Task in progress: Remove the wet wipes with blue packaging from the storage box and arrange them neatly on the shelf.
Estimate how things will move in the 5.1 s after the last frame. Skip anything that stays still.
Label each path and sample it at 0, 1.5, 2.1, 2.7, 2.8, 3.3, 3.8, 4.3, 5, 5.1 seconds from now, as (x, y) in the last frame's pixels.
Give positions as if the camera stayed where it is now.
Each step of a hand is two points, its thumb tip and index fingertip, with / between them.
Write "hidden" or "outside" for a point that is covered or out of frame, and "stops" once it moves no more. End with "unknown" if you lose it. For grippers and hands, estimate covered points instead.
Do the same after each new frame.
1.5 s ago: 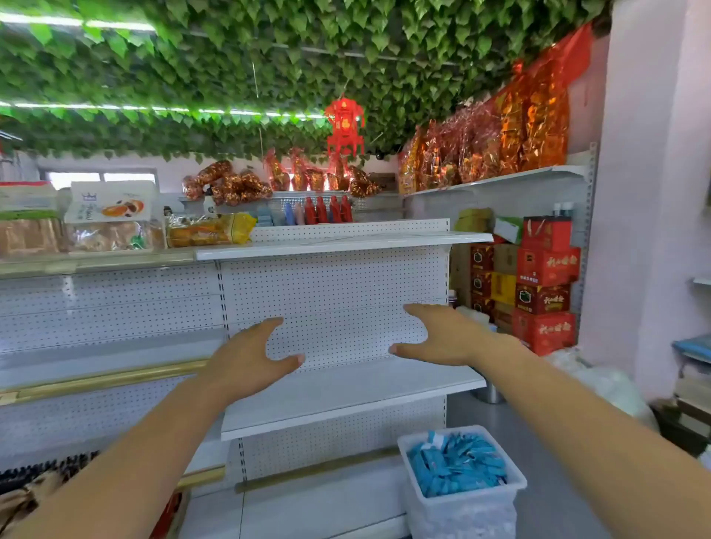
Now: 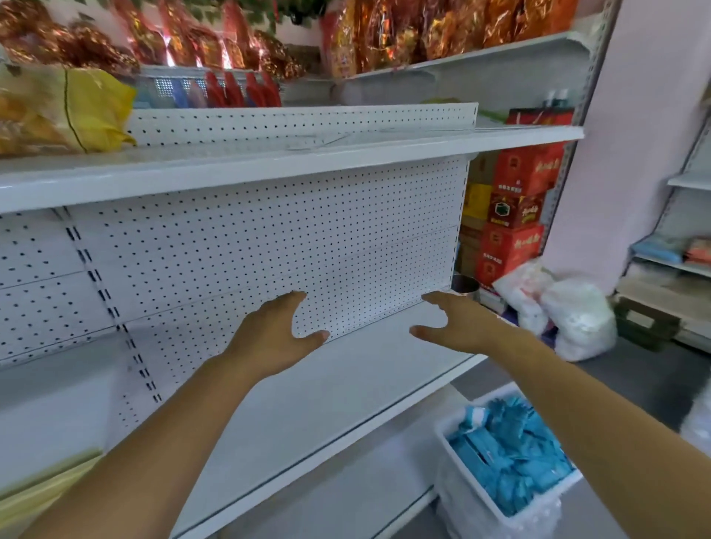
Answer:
blue wet wipes pack: hidden hidden (478, 413) (480, 405) (482, 400) (452, 356) (378, 349) (321, 349) (269, 360) (269, 359)
blue wet wipes pack: hidden (510, 418) (513, 420) (521, 410) (515, 401) (460, 347) (389, 336) (336, 338) (299, 341) (302, 341)
left hand: (328, 331)/(303, 288) (489, 400)/(482, 386) (476, 431)/(467, 429) (471, 390)/(472, 399) (471, 384)/(473, 391) (436, 343)/(442, 346) (367, 348)/(371, 347) (320, 341)/(318, 342) (261, 364)/(260, 362) (260, 365)/(259, 361)
right hand: (411, 328)/(422, 293) (517, 415)/(530, 416) (514, 420)/(524, 420) (524, 410)/(526, 411) (520, 403)/(519, 400) (462, 356)/(462, 346) (392, 349)/(400, 330) (338, 350)/(343, 339) (299, 347)/(297, 344) (299, 347)/(299, 343)

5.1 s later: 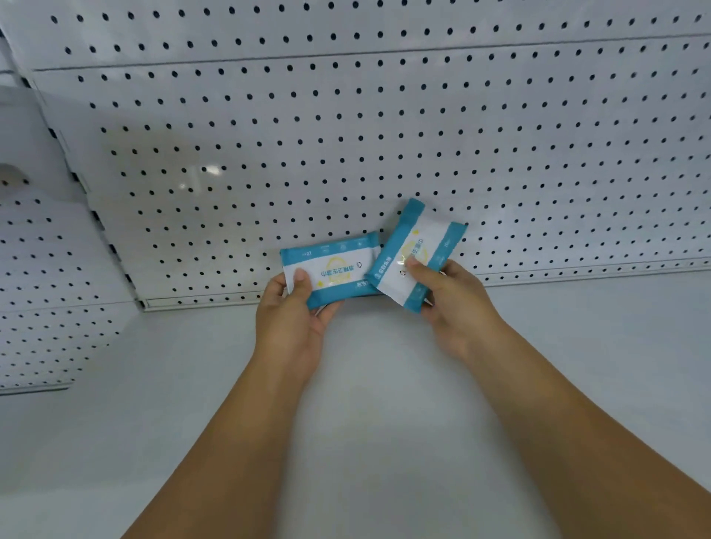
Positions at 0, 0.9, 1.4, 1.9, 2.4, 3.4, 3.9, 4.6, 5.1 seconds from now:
blue wet wipes pack: (332, 270) (341, 288) (346, 287) (347, 285) (339, 308) (350, 263) (215, 276) hidden hidden
blue wet wipes pack: (417, 256) (398, 275) (424, 265) (424, 262) (383, 294) (353, 301) (217, 307) (195, 289) (199, 290)
left hand: (307, 273)/(309, 267) (320, 265)/(321, 270) (324, 282)/(322, 275) (328, 281)/(330, 271) (331, 259)/(329, 280) (317, 288)/(318, 281) (178, 291)/(182, 285) (157, 311)/(145, 306) (154, 313)/(139, 303)
right hand: (406, 263)/(410, 258) (408, 267)/(412, 263) (430, 258)/(446, 239) (426, 267)/(454, 248) (388, 294)/(394, 279) (359, 309)/(382, 276) (234, 307)/(249, 276) (220, 296)/(219, 257) (280, 303)/(277, 258)

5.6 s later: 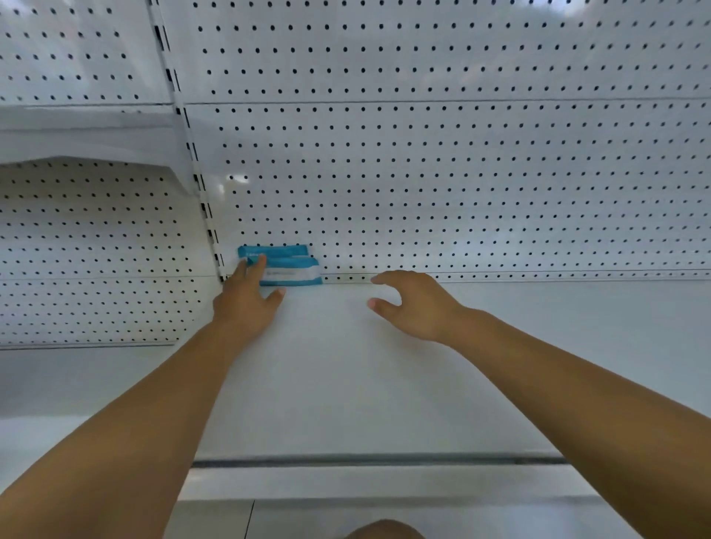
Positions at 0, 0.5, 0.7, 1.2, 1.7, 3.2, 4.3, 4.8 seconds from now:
left hand: (281, 287)/(259, 256) (264, 274)/(252, 244) (252, 271)/(241, 244) (256, 270)/(238, 244) (366, 288)/(343, 257) outside outside outside
right hand: (370, 299)/(372, 276) (302, 267)/(309, 272) (298, 264)/(309, 273) (308, 283)/(318, 263) (427, 301)/(439, 260) outside outside outside

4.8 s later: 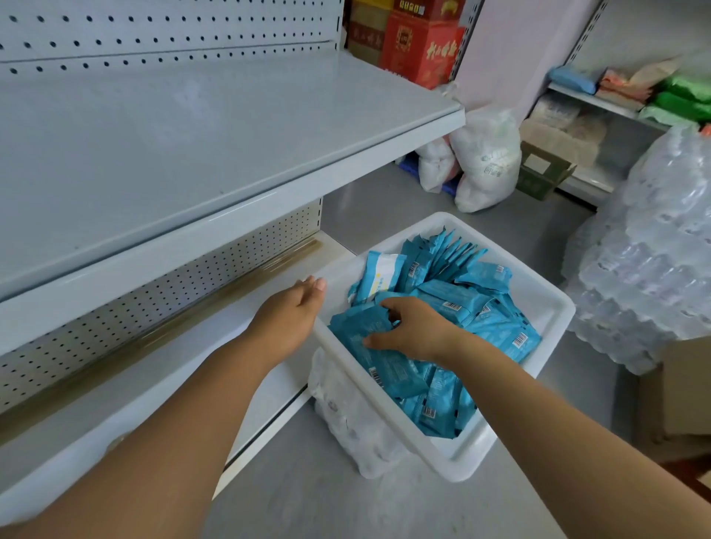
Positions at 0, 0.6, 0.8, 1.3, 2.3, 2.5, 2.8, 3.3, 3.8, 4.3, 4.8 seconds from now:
blue wet wipes pack: (380, 347) (340, 168) (190, 46) outside outside outside outside outside outside outside outside
blue wet wipes pack: hidden (292, 151) (96, 12) hidden outside outside outside hidden hidden hidden hidden
left hand: (325, 278)/(320, 277) (282, 133)/(286, 174) outside/(137, 38) unknown
right hand: (363, 339)/(367, 326) (349, 138)/(354, 117) outside outside outside outside outside outside outside outside outside

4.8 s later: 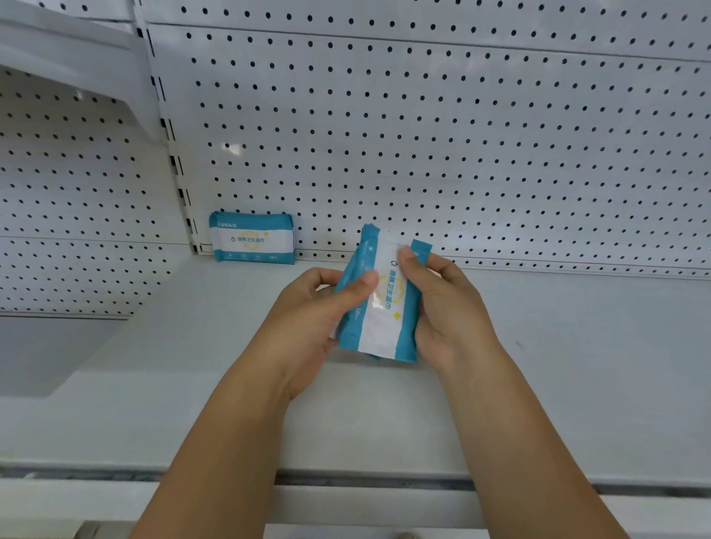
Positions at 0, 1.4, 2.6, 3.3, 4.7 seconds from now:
blue wet wipes pack: (386, 295) (248, 259) (256, 247) stops
left hand: (376, 275)/(362, 279) (205, 307)/(187, 320) (242, 291)/(215, 267) (564, 368)/(521, 309) outside
right hand: (395, 254)/(402, 258) (260, 242)/(258, 230) (319, 287)/(316, 249) (594, 366)/(586, 311) outside

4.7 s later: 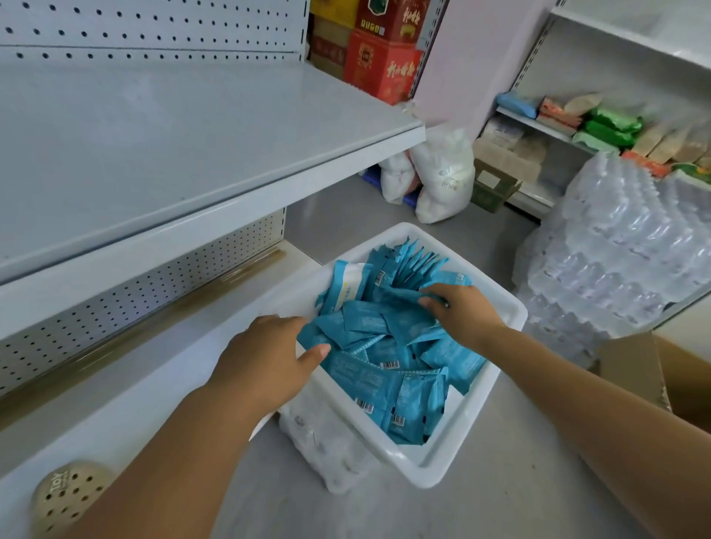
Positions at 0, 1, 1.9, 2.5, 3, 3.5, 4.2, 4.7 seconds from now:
blue wet wipes pack: (411, 298) (319, 312) (303, 290) (269, 269) outside hidden hidden hidden
blue wet wipes pack: (409, 326) (414, 332) (371, 285) (318, 234) outside hidden hidden hidden
left hand: (326, 341)/(303, 319) (287, 297)/(299, 302) (268, 277)/(285, 280) (222, 243)/(253, 246) outside unknown
right hand: (424, 297)/(423, 298) (410, 339)/(412, 315) (387, 252)/(368, 266) (324, 187)/(320, 215) outside unknown

